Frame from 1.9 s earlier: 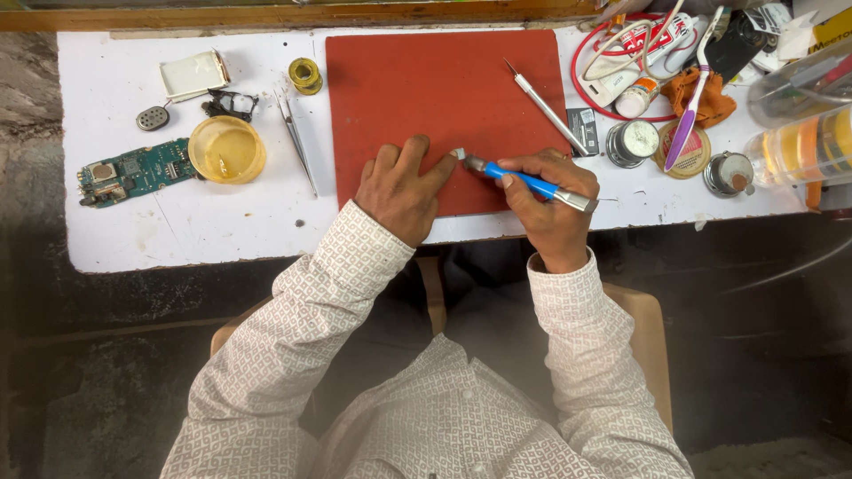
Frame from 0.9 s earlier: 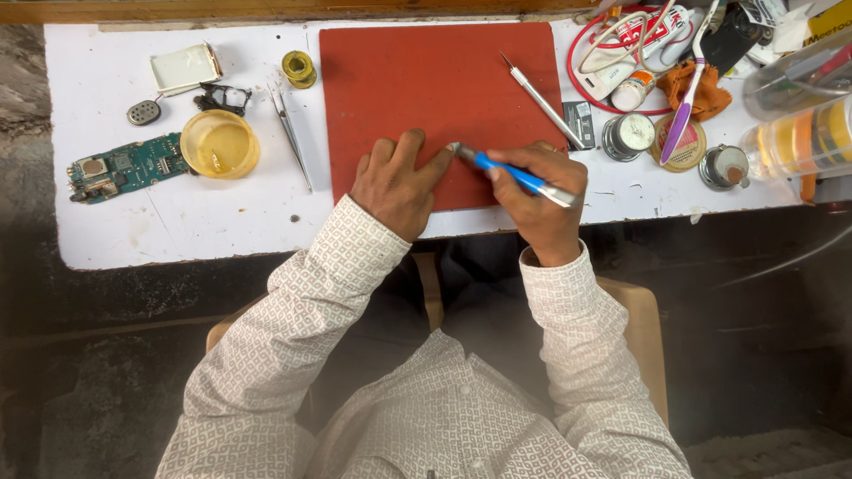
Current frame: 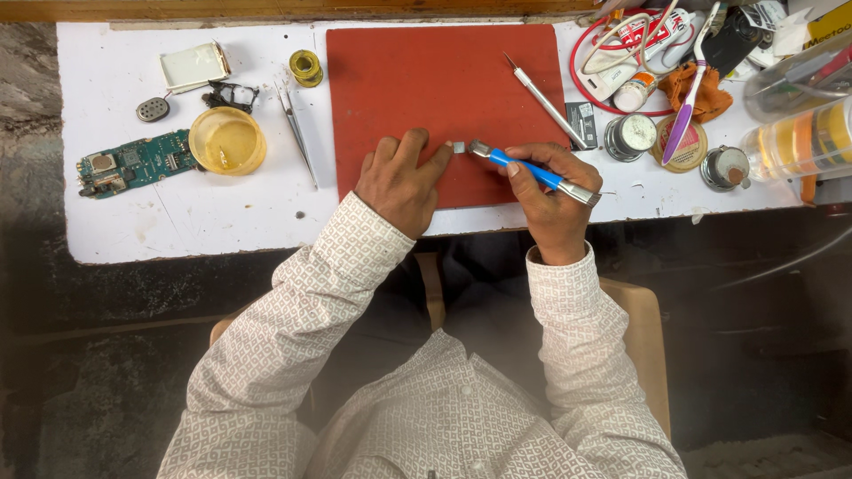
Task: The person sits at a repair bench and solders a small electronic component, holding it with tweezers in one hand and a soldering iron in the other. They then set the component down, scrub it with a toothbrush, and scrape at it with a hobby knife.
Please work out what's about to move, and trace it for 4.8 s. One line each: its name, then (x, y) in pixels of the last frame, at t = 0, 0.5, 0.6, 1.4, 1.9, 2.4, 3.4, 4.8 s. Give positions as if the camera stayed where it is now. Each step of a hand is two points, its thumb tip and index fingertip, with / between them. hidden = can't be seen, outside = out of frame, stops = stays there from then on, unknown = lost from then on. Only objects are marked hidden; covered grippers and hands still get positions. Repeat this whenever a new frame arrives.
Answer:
blue-handled hobby knife: (532, 172) (530, 167) (530, 162) (521, 163) (514, 161) (527, 170) (515, 165) (523, 168)
left hand: (419, 184)/(446, 144) (422, 183)/(443, 149) (456, 206)/(461, 177) (445, 139)/(430, 144) stops

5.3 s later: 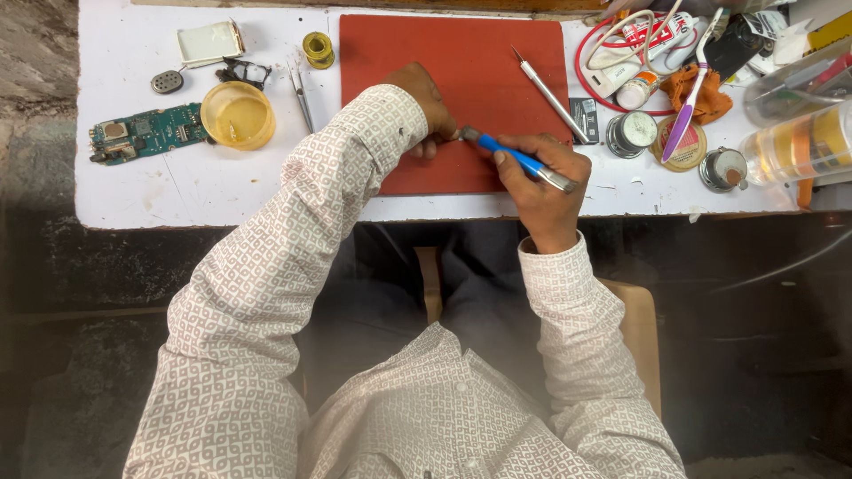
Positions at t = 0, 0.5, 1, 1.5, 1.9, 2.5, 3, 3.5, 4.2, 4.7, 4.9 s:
blue-handled hobby knife: (518, 158) (520, 157) (527, 158) (533, 159) (521, 157) (520, 154) (521, 155) (520, 158) (533, 153) (536, 151) (519, 154)

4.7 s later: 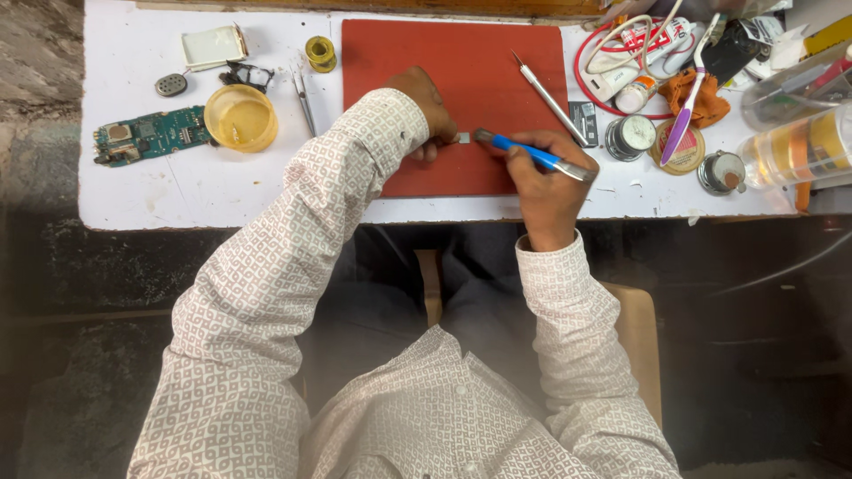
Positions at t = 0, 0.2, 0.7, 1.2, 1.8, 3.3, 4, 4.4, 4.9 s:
blue-handled hobby knife: (535, 154) (519, 157) (521, 157) (539, 131) (530, 135) (537, 139) (533, 139) (532, 138) (525, 137)

